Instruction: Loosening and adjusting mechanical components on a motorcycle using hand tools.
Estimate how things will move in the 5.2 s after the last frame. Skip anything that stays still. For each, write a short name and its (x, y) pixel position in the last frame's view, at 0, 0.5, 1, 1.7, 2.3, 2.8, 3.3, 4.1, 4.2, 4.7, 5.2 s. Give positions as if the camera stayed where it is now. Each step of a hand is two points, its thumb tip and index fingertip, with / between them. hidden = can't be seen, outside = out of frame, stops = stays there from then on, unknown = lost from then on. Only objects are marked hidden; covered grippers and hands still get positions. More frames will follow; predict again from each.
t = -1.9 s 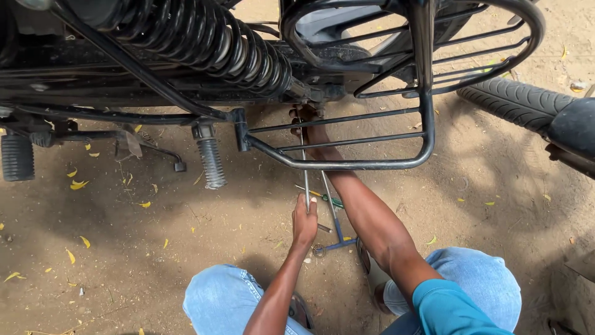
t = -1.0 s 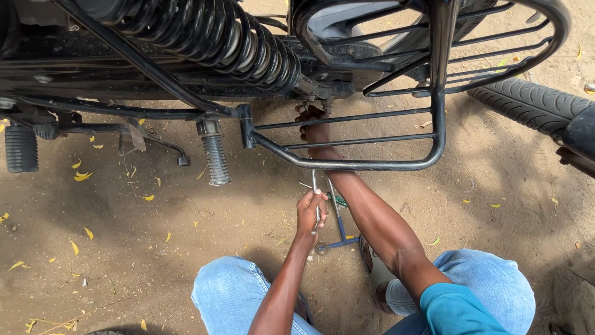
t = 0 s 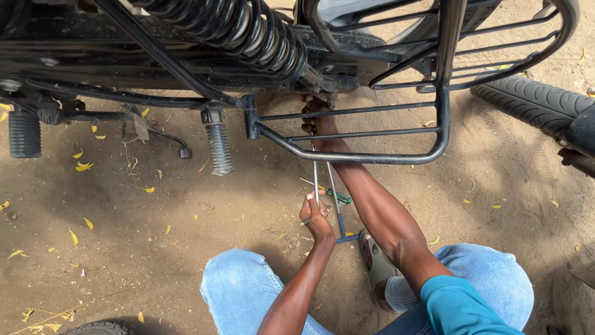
silver T-handle socket wrench: (315, 169) (315, 170) (311, 173) (329, 204) (259, 230) (328, 185) (374, 237) (337, 145) (334, 139) (328, 132) (331, 130)
left hand: (310, 195)/(324, 193) (305, 197)/(324, 192) (304, 202)/(316, 203) (358, 247)/(336, 229) (338, 273)/(329, 261) (304, 180)/(314, 162) (335, 136)/(330, 132) (328, 103)/(318, 100) (326, 105)/(316, 104) (333, 99)/(323, 96) (333, 100)/(323, 101)
right hand: (309, 98)/(302, 101) (311, 96)/(299, 99) (306, 99)/(308, 107) (305, 136)/(296, 144) (287, 282)/(266, 267) (344, 232)/(333, 216) (375, 302)/(375, 270) (342, 192)/(342, 170) (340, 186)/(340, 164) (330, 184)/(335, 164) (329, 183)/(330, 162)

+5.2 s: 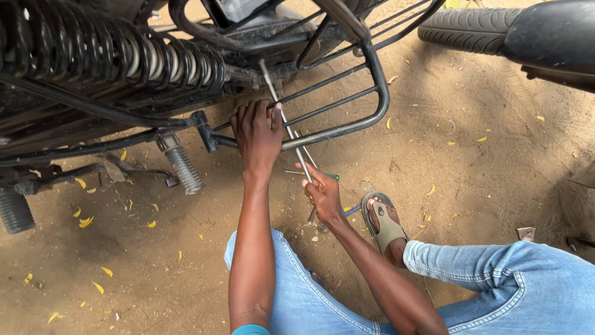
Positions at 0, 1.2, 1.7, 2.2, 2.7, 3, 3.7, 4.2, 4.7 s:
silver T-handle socket wrench: (290, 133) (289, 134) (291, 131) (285, 142) (288, 142) (289, 133) (293, 136) (296, 139) (287, 147)
left hand: (277, 108)/(270, 110) (278, 104)/(270, 104) (269, 97)/(267, 94) (267, 95)/(270, 107) (265, 95)/(269, 101) (316, 206)/(316, 188) (323, 201)/(325, 199) (265, 208)/(272, 209) (247, 209)/(256, 213)
right hand: (305, 183)/(300, 162) (303, 182)/(292, 168) (315, 177)/(299, 165) (295, 187)/(289, 169) (303, 180)/(291, 169) (306, 177)/(296, 169) (315, 188)/(322, 199) (305, 189)/(308, 197) (304, 204)/(306, 192)

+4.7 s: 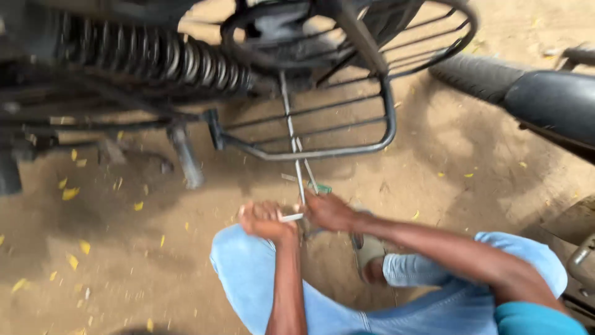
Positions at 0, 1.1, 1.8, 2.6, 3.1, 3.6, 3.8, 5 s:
silver T-handle socket wrench: (296, 154) (298, 150) (300, 147) (311, 147) (310, 143) (312, 142) (314, 140) (299, 142)
left hand: (247, 207)/(256, 213) (271, 218)/(280, 214) (312, 205)/(311, 206) (315, 184)/(318, 170) (324, 182)/(316, 164) (327, 191)/(326, 191) (329, 192)/(329, 191) (302, 223)/(308, 207)
right hand: (303, 211)/(306, 200) (301, 181)/(290, 184) (305, 187)/(307, 190) (314, 176)/(308, 178) (318, 171)/(315, 176) (315, 172)/(319, 184) (317, 171)/(319, 182) (304, 165)/(298, 166)

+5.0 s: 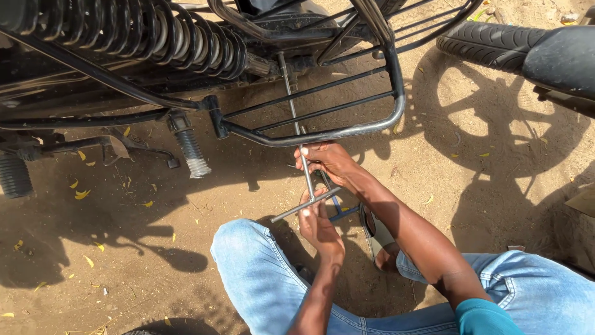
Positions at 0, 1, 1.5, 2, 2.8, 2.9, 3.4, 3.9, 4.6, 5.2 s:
left hand: (303, 211)/(310, 196) (322, 188)/(325, 186) (306, 169)/(307, 168) (309, 166)/(309, 168) (295, 163)/(305, 167) (294, 160)/(309, 165) (306, 162)/(311, 161) (303, 156)/(307, 163) (299, 162)/(311, 162) (298, 191)/(280, 175)
right hand: (304, 154)/(298, 156) (304, 153)/(298, 158) (303, 152)/(295, 157) (300, 153)/(301, 153) (290, 155)/(290, 155) (293, 154)/(287, 156) (294, 153)/(293, 150) (297, 144)/(295, 144) (292, 151)/(293, 149) (293, 148)/(294, 147)

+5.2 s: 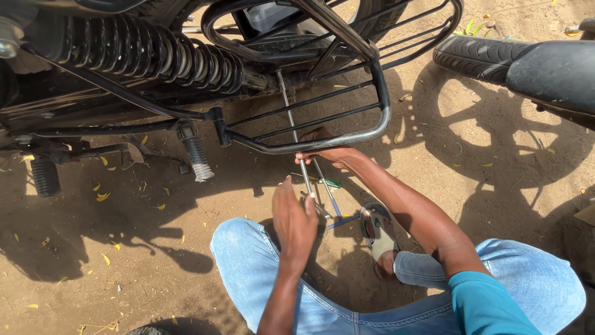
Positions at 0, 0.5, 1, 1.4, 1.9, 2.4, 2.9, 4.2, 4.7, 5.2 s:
silver T-handle socket wrench: (296, 140) (300, 141) (301, 142) (306, 146) (307, 159) (319, 204) (237, 192) (155, 164) (157, 168) (168, 163)
left hand: (302, 199)/(284, 184) (304, 191)/(315, 183) (316, 189)/(312, 187) (320, 190)/(318, 185) (324, 191)/(327, 191) (331, 229)/(335, 238) (277, 229)/(284, 238) (200, 177)/(210, 184) (203, 181)/(211, 185) (212, 178)/(220, 183)
right hand: (298, 158)/(300, 157) (303, 158)/(298, 159) (298, 162)/(302, 160) (309, 156)/(307, 158) (314, 170)/(305, 166) (324, 191)/(329, 195) (280, 73)/(286, 66) (276, 59)/(286, 62) (283, 74)/(280, 63) (271, 68)/(264, 54)

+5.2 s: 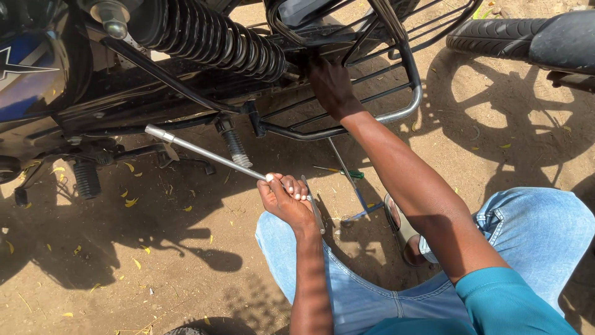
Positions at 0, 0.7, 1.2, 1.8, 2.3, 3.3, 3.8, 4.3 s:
silver T-handle socket wrench: (230, 164) (232, 166) (211, 173) (216, 161) (153, 195) (67, 194) (122, 146) (130, 156)
left hand: (271, 177)/(280, 181) (268, 180)/(280, 181) (241, 184)/(256, 186) (206, 155)/(226, 164) (139, 207)/(167, 212) (14, 296)/(69, 295) (109, 245)/(156, 244) (162, 229)/(174, 241)
right hand: (315, 71)/(309, 58) (309, 65)/(310, 58) (277, 189)/(275, 179) (244, 216)/(238, 190) (193, 223)/(187, 208) (78, 204)/(77, 196) (114, 166)/(111, 155) (139, 171)/(129, 164)

